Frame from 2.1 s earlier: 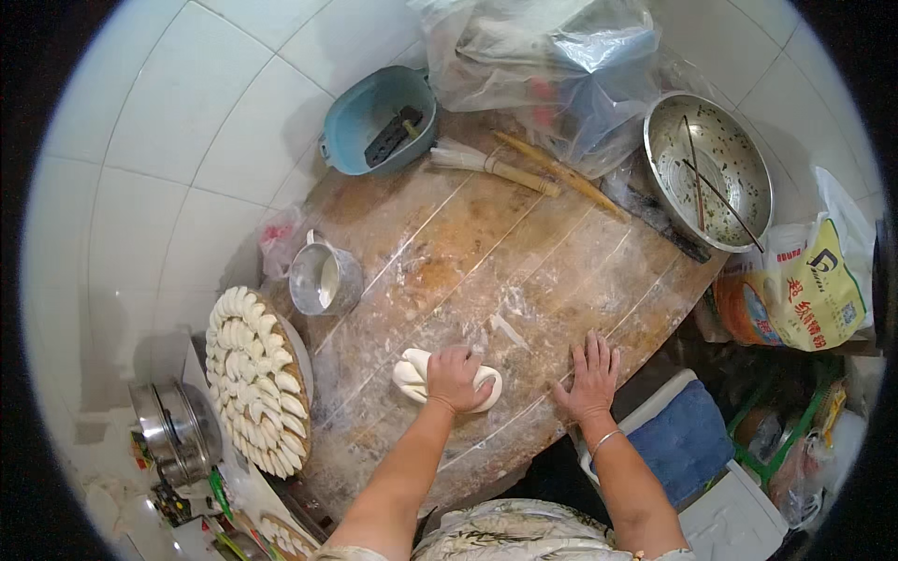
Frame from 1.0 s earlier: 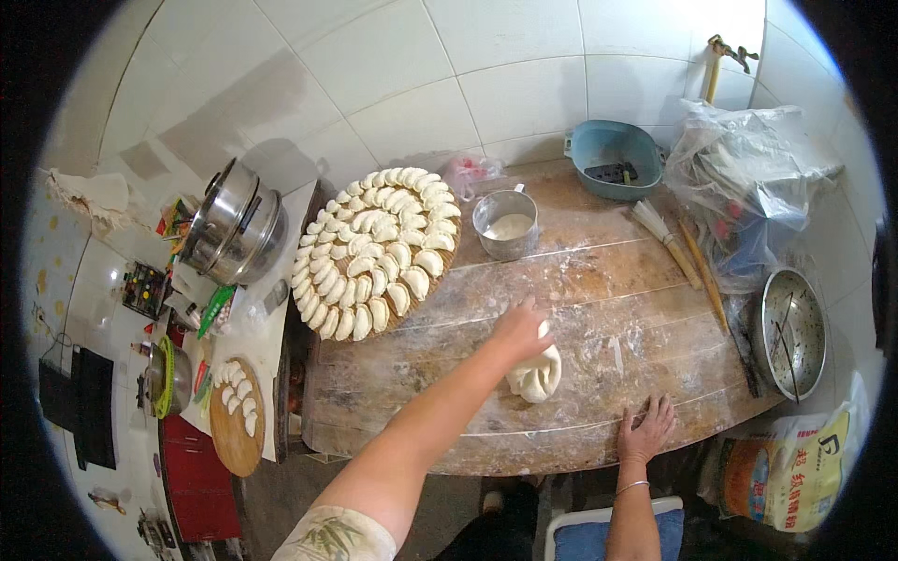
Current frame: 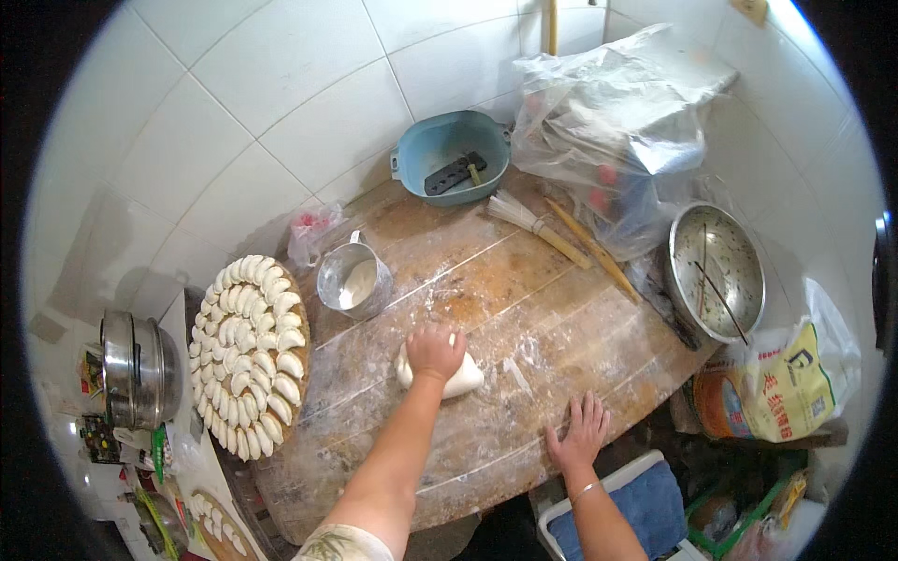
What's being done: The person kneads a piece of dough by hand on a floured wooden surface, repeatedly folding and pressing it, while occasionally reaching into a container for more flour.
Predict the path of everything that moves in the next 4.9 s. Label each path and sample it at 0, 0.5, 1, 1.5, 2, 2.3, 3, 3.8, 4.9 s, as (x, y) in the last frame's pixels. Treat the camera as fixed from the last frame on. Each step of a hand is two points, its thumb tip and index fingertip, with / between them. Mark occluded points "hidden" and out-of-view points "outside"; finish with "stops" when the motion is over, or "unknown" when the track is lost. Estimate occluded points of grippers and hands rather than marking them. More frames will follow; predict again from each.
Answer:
white piece of dough: (439, 370) (451, 412) (450, 373) (459, 386) (447, 398) (444, 434) (451, 417) (437, 452) (457, 420)
left hand: (461, 337)/(450, 337) (472, 405)/(454, 396) (465, 328)/(453, 323) (451, 360)/(443, 366) (436, 411)/(427, 387) (443, 447)/(422, 426) (482, 383)/(472, 384) (455, 462)/(448, 441) (473, 388)/(463, 392)

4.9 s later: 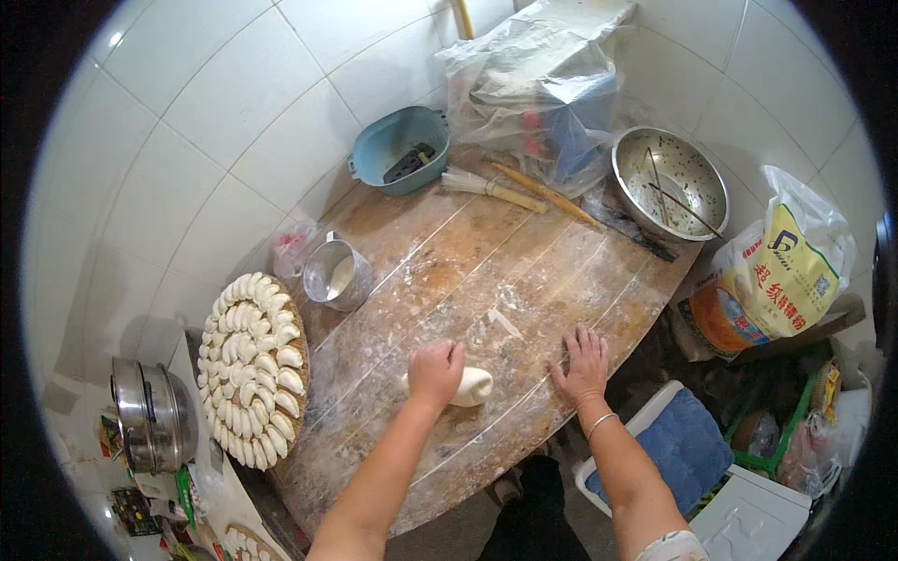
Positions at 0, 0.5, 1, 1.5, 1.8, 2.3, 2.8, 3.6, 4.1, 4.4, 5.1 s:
white piece of dough: (455, 386) (451, 398) (461, 356) (467, 361) (449, 386) (455, 412) (484, 421) (468, 352) (526, 264) (529, 270) (520, 267)
left hand: (462, 350)/(455, 358) (483, 400)/(468, 387) (450, 292)/(447, 300) (490, 373)/(470, 332) (452, 365)/(411, 352) (460, 400)/(435, 373) (498, 420)/(491, 399) (450, 333)/(451, 341) (352, 281)/(349, 276) (362, 286)/(366, 286) (404, 339)/(405, 332)
right hand: (554, 364)/(569, 335) (552, 379)/(567, 344) (557, 385)/(572, 347) (555, 361)/(571, 332) (559, 362)/(574, 333) (561, 360)/(574, 331) (560, 366)/(572, 336) (483, 372)/(484, 322) (539, 274)/(548, 246) (541, 284)/(554, 252) (536, 283)/(545, 249)

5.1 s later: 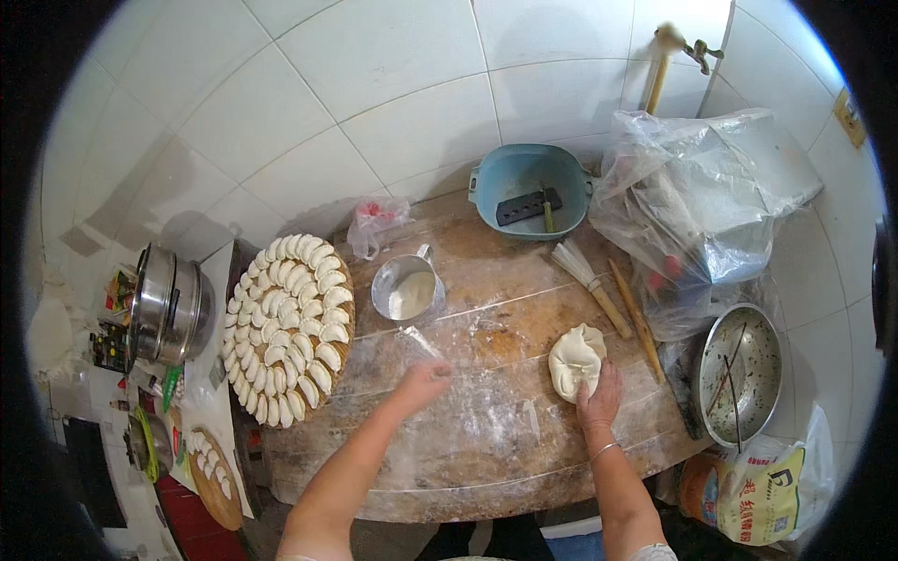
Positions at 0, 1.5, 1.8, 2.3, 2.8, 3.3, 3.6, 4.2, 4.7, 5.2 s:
white piece of dough: (577, 363) (471, 424) (476, 399) (473, 435) (487, 423) (491, 418) (481, 422) (499, 391) (484, 418) (496, 444)
left hand: (443, 381)/(448, 374) (501, 411)/(493, 395) (507, 380)/(494, 378) (497, 436)/(495, 421) (519, 396)/(516, 380) (520, 430)/(521, 414) (514, 450)/(509, 420) (527, 356)/(507, 361) (485, 407)/(474, 378) (517, 454)/(516, 435)
right hand: (581, 385)/(607, 361) (562, 443)/(590, 422) (557, 448)/(584, 424) (564, 435)/(587, 416) (549, 454)/(578, 431) (563, 434)/(587, 415) (559, 440)/(586, 419) (557, 441)/(584, 418) (564, 436)/(589, 416) (566, 433)/(590, 414)

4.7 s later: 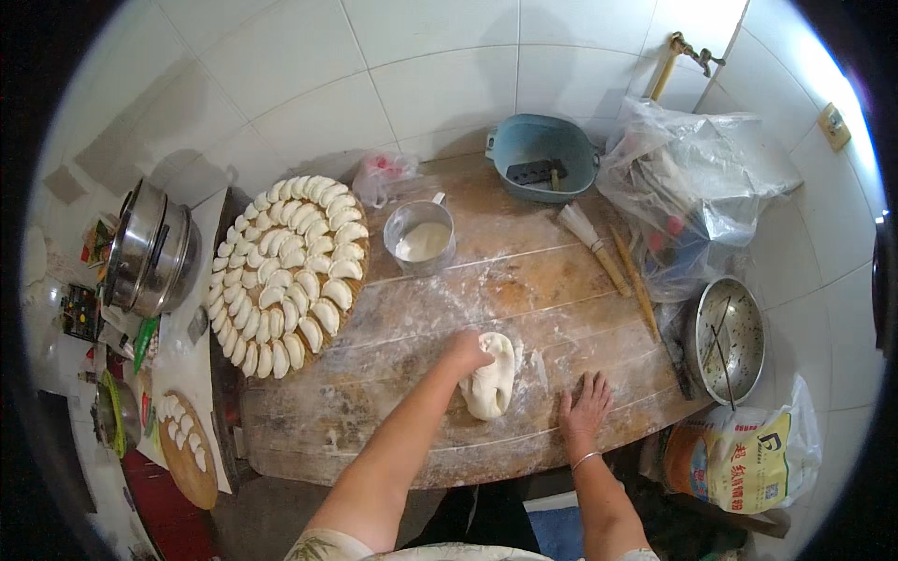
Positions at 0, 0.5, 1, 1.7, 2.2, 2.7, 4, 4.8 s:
white piece of dough: (488, 376) (506, 399) (500, 375) (487, 372) (482, 375) (496, 378) (501, 356) (479, 376)
left hand: (491, 363)/(478, 334) (527, 408)/(526, 388) (521, 387)/(519, 363) (498, 329)/(481, 337) (483, 352)/(468, 339) (519, 401)/(518, 376) (532, 344)/(520, 332) (509, 360)/(490, 341)
right hand: (567, 396)/(590, 375) (569, 393)/(591, 373) (556, 407)/(582, 385) (566, 393)/(588, 374) (565, 396)/(588, 376) (562, 401)/(586, 379) (553, 409)/(581, 387) (560, 397)/(584, 377)

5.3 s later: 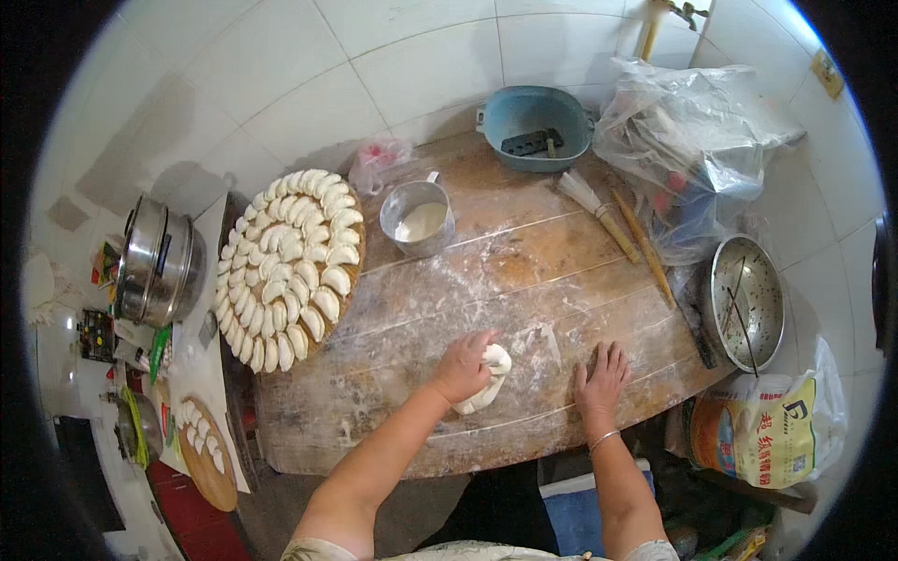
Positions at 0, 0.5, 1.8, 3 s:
white piece of dough: (480, 379) (479, 352) (490, 325) (496, 307)
left hand: (488, 366)/(494, 343) (496, 360)/(489, 337) (520, 303)/(508, 295) (535, 296)/(526, 282)
right hand: (583, 369)/(604, 347) (581, 377)/(603, 353) (573, 385)/(598, 361) (570, 381)/(597, 358)

